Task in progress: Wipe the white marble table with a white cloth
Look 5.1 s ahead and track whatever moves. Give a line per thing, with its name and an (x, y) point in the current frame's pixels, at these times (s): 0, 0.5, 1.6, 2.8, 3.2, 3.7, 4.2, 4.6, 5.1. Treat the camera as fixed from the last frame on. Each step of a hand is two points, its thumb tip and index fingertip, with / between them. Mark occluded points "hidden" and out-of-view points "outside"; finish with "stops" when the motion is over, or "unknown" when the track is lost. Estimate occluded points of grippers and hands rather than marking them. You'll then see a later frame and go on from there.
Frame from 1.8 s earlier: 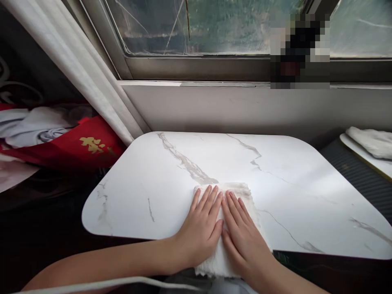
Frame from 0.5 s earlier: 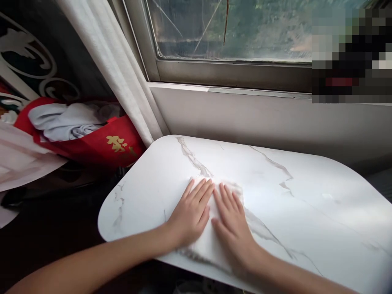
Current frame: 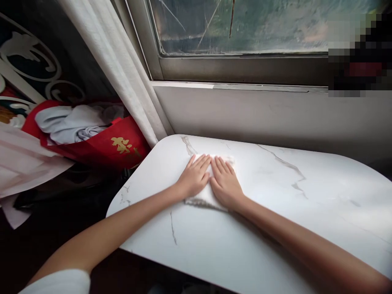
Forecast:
white wiping cloth: (209, 181) (209, 145) (183, 155) (133, 219) (170, 156) (182, 152) (185, 239) (199, 170) (216, 148)
left hand: (207, 172)/(212, 159) (206, 139)/(210, 133) (182, 147)/(187, 140) (126, 209)/(137, 188) (167, 149)/(172, 141) (179, 146)/(184, 138) (178, 227)/(187, 199) (196, 162)/(201, 151) (213, 142)/(217, 135)
right hand: (211, 175)/(211, 159) (209, 140)/(211, 132) (184, 148)/(188, 139) (121, 219)/(136, 188) (169, 149)/(173, 139) (182, 147)/(186, 137) (181, 241)/(180, 203) (199, 163)/(201, 150) (217, 144)/(219, 134)

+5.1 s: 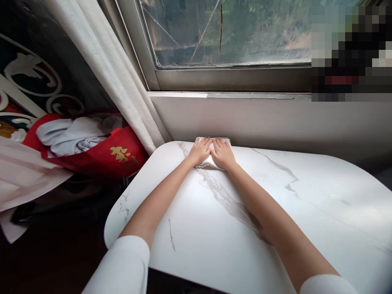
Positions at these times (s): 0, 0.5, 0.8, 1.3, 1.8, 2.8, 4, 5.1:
white wiping cloth: (213, 154) (225, 236) (236, 249) (241, 157) (252, 188) (274, 163) (333, 239) (372, 237)
left hand: (209, 148)/(212, 140) (222, 223)/(228, 199) (232, 235)/(237, 209) (239, 150)/(241, 143) (251, 179)/(251, 166) (275, 157)/(276, 148) (334, 227)/(321, 201) (385, 233)/(363, 202)
right hand: (213, 149)/(214, 140) (226, 230)/(223, 201) (237, 239)/(233, 207) (244, 150)/(242, 142) (256, 182)/(252, 167) (280, 159)/(276, 148) (338, 235)/(333, 205) (384, 238)/(366, 208)

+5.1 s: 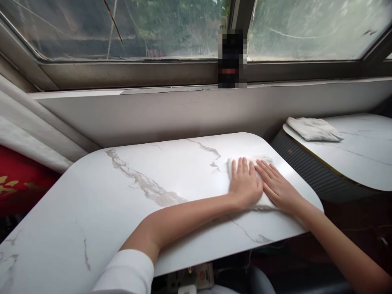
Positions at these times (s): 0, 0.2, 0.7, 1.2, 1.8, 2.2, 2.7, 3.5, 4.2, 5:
white wiping cloth: (256, 183) (284, 212) (267, 166) (248, 142) (275, 183) (269, 212) (230, 153) (225, 167) (205, 193) (195, 148)
left hand: (260, 177)/(252, 161) (295, 211)/(278, 185) (270, 161)/(264, 149) (251, 137)/(246, 130) (282, 183)/(276, 165) (277, 216)/(271, 190) (228, 149)/(228, 141) (226, 164)/(221, 152) (204, 184)/(205, 167) (192, 141)/(192, 135)
right hand: (261, 181)/(253, 165) (292, 208)/(280, 187) (270, 159)/(263, 151) (251, 136)/(247, 129) (284, 180)/(277, 162) (277, 209)/(272, 185) (231, 148)/(228, 139) (228, 163)/(223, 152) (207, 187)/(205, 170) (196, 144)/(195, 135)

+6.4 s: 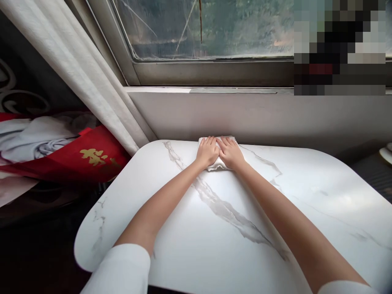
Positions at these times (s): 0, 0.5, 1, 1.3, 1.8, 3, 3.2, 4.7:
white wiping cloth: (217, 154) (218, 173) (210, 283) (204, 258) (195, 162) (177, 272) (176, 275) (148, 175)
left hand: (216, 146)/(216, 139) (215, 164)/(216, 152) (205, 261)/(214, 227) (200, 243)/(209, 213) (192, 157)/(195, 146) (170, 247)/(186, 218) (169, 249)/(186, 220) (144, 168)/(152, 156)
right hand: (220, 149)/(217, 139) (220, 168)/(217, 154) (211, 271)/(206, 233) (206, 253)/(202, 216) (195, 160)/(195, 147) (184, 289)/(179, 224) (183, 293)/(177, 227) (143, 174)/(151, 158)

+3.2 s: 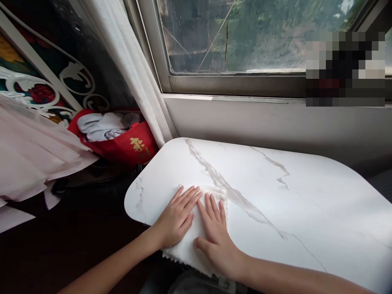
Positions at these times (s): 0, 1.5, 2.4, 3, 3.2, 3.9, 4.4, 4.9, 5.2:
white wiping cloth: (196, 228) (172, 163) (164, 183) (192, 146) (192, 150) (205, 223) (221, 166) (232, 151) (239, 172)
left hand: (191, 212)/(205, 192) (170, 157)/(176, 148) (164, 176)/(171, 163) (190, 142)/(194, 136) (190, 146)/(194, 139) (201, 217)/(208, 194) (220, 159)/(222, 151) (230, 145)/(233, 140) (237, 164)/(239, 155)
right hand: (201, 241)/(197, 198) (171, 160)/(176, 149) (163, 178)/(168, 165) (192, 142)/(195, 135) (192, 147)/(195, 139) (205, 224)/(203, 197) (223, 160)/(224, 149) (235, 146)/(235, 139) (241, 166)/(240, 155)

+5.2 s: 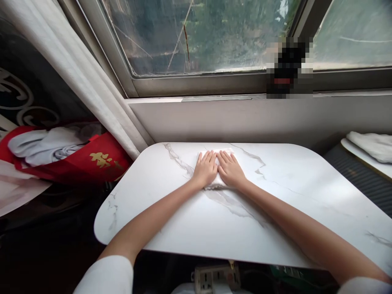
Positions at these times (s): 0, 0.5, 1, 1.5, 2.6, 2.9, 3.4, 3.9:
white wiping cloth: (217, 171) (245, 221) (241, 155) (252, 175) (260, 154) (260, 155) (305, 218) (301, 193)
left hand: (215, 163)/(216, 154) (244, 213)/(247, 192) (240, 150)/(241, 142) (250, 168)/(250, 157) (260, 146)/(258, 140) (261, 149)/(258, 142) (311, 212)/(299, 189) (308, 187)/(300, 170)
right hand: (219, 165)/(217, 154) (246, 214)/(242, 189) (245, 148)/(241, 141) (253, 170)/(249, 158) (264, 148)/(258, 141) (265, 150)/(259, 143) (310, 215)/(302, 191) (306, 182)/(296, 168)

